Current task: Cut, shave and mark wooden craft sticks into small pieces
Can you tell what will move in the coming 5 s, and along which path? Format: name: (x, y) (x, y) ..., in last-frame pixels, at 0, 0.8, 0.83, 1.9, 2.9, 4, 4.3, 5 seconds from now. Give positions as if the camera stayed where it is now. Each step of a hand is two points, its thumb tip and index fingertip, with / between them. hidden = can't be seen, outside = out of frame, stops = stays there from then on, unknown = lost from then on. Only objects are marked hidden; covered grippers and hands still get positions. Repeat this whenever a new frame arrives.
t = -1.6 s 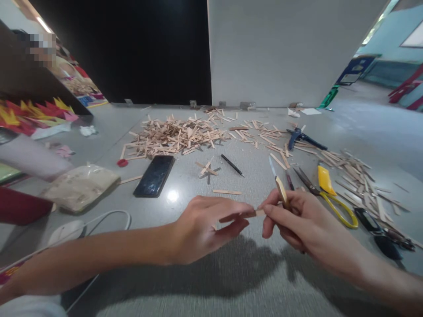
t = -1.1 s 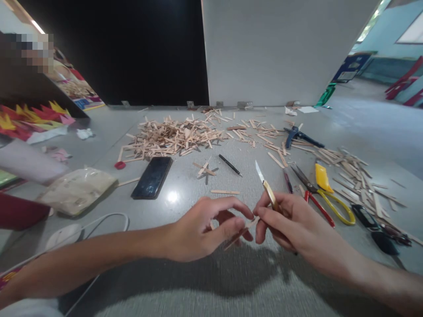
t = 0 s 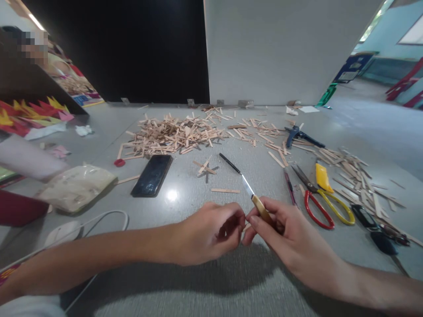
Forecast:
gold-handled craft knife: (260, 207) (269, 183) (267, 180) (264, 215) (248, 217) (249, 217) (251, 214) (251, 219)
wooden craft stick: (243, 226) (241, 200) (239, 198) (229, 186) (227, 197) (223, 193) stops
left hand: (245, 233)/(241, 241) (243, 214)/(242, 217) (244, 209)/(243, 211) (242, 205)/(231, 192) (229, 206)/(233, 182) (231, 203)/(226, 176) (230, 200)/(225, 172) (232, 205)/(227, 172)
right hand: (239, 215)/(247, 231) (257, 186)/(255, 192) (260, 184)/(257, 192) (256, 219)/(241, 221) (255, 231)/(243, 244) (250, 226)/(233, 220) (249, 217)/(227, 212) (256, 225)/(231, 199)

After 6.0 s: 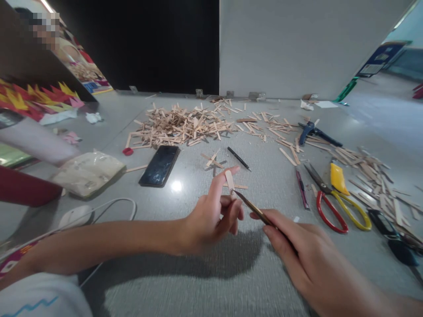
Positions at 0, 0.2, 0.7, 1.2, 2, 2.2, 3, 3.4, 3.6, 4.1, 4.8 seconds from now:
gold-handled craft knife: (262, 217) (262, 218) (260, 218) (260, 217) (261, 218) (260, 218) (254, 215) (258, 219) (255, 217) (252, 216) (262, 217)
wooden craft stick: (231, 188) (231, 188) (230, 187) (231, 187) (231, 188) (231, 187) (234, 192) (235, 199) (236, 202) hidden hidden
left hand: (246, 200)/(238, 172) (245, 200)/(238, 172) (247, 200)/(237, 170) (245, 201)/(236, 171) (246, 201)/(235, 171) (246, 200)/(236, 171) (239, 204)/(242, 176) (237, 213)/(243, 185) (239, 211)/(242, 184) (236, 209)/(245, 183) (237, 219)/(253, 190)
right hand: (267, 225)/(249, 229) (264, 225)/(250, 233) (263, 224)/(248, 227) (263, 225)/(249, 228) (263, 226)/(250, 234) (264, 226)/(251, 235) (264, 224)/(259, 242) (262, 228)/(259, 245) (258, 226)/(253, 242) (258, 222)/(248, 242) (259, 223)/(278, 244)

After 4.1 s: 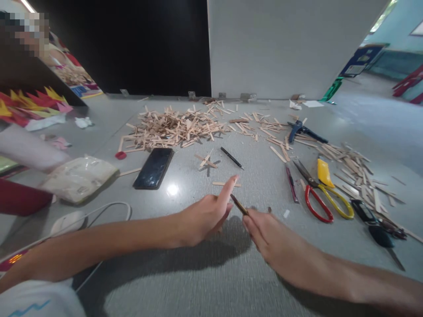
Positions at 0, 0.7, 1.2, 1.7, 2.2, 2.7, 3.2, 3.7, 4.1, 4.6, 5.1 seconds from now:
gold-handled craft knife: (244, 211) (252, 211) (253, 199) (257, 193) (251, 192) (254, 186) (252, 198) (244, 208) (242, 208) (241, 211) (242, 207)
wooden craft stick: hidden hidden (229, 185) (235, 187) (231, 185) (231, 180) (234, 183) (241, 193) (238, 195) stops
left hand: (229, 206)/(237, 181) (230, 216)/(245, 187) (229, 186)/(224, 205) (230, 194)/(227, 211) (230, 193)/(223, 211) (223, 182)/(231, 194) (229, 190)/(231, 203) (224, 203)/(229, 212) (218, 212)/(229, 216) (214, 218)/(229, 218) (215, 220)/(230, 216)
right hand: (249, 217)/(241, 236) (251, 217)/(268, 235) (249, 207)/(258, 217) (251, 198)/(280, 210) (246, 195)/(270, 215) (249, 194)/(254, 202) (243, 201)/(252, 218) (233, 214)/(237, 227) (232, 212)/(243, 227) (231, 213)/(239, 230) (229, 217)/(232, 226)

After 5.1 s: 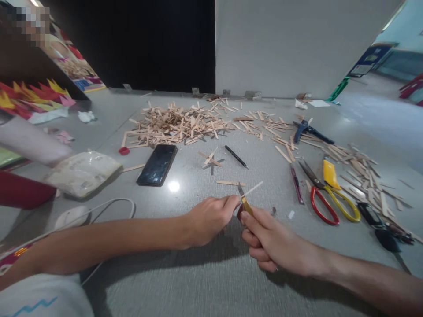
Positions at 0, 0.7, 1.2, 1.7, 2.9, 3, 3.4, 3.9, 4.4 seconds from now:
gold-handled craft knife: (247, 207) (268, 204) (263, 200) (254, 200) (254, 193) (253, 190) (249, 195) (251, 203) (253, 211)
wooden craft stick: (243, 195) (246, 185) (242, 188) (244, 191) (237, 180) (235, 178) (238, 183) (236, 187) (244, 208)
left hand: (218, 218)/(234, 215) (236, 194)/(241, 201) (228, 202)/(236, 207) (222, 208)/(233, 213) (226, 192)/(235, 194) (225, 190)/(233, 194) (223, 194)/(228, 203) (227, 200)/(229, 208) (260, 218)/(252, 190)
right hand: (234, 216)/(237, 226) (256, 195)/(253, 214) (258, 203)/(257, 220) (247, 211)/(256, 228) (254, 202)/(264, 223) (254, 196)/(272, 222) (240, 204)/(254, 222) unknown

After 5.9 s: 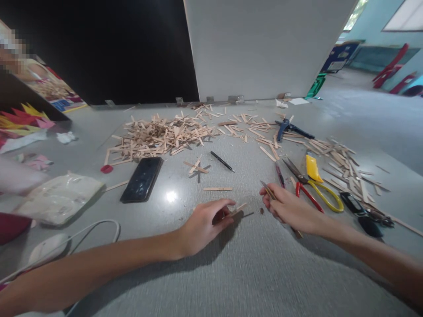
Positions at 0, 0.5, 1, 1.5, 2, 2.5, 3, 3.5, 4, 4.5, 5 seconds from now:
gold-handled craft knife: (278, 204) (261, 185) (261, 185) (261, 185) (258, 182) (272, 171) (263, 184) (263, 181) (260, 186) (263, 185) (258, 186)
slim purple utility knife: (280, 176) (280, 176) (282, 183) (266, 168) (272, 177) stops
left hand: (232, 216)/(236, 207) (224, 211)/(235, 206) (221, 214)/(237, 212) (219, 207)/(231, 211) (213, 205)/(230, 204) (230, 217)/(234, 199) (235, 225)/(236, 207) stops
right hand: (265, 203)/(260, 197) (288, 160)/(276, 158) (278, 165)/(270, 168) (270, 178)/(251, 175) (269, 178)/(250, 177) (259, 174)/(262, 178) (260, 172)/(256, 187) (258, 176)/(257, 184) (255, 179)/(256, 184) (257, 177)/(260, 188) (256, 179)/(255, 182)

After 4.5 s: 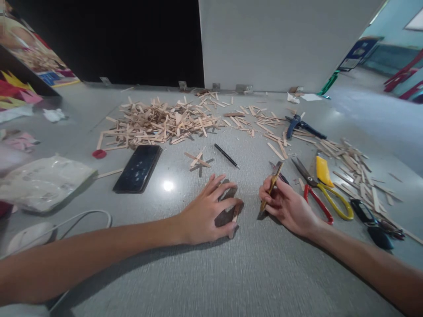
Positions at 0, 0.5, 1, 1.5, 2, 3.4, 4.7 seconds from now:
gold-handled craft knife: (272, 186) (265, 186) (264, 188) (263, 191) (266, 190) (286, 208) (278, 210)
left hand: (235, 225)/(241, 206) (236, 224)/(241, 205) (237, 225)/(241, 206) (236, 225)/(241, 205) (236, 225)/(240, 205) (242, 238)/(245, 204) (244, 239)/(250, 204)
right hand: (268, 177)/(268, 189) (266, 179)/(263, 182) (261, 188)/(259, 185) (255, 192)/(256, 188) (257, 186)/(259, 196) (250, 207)/(252, 217) (242, 203)/(251, 221)

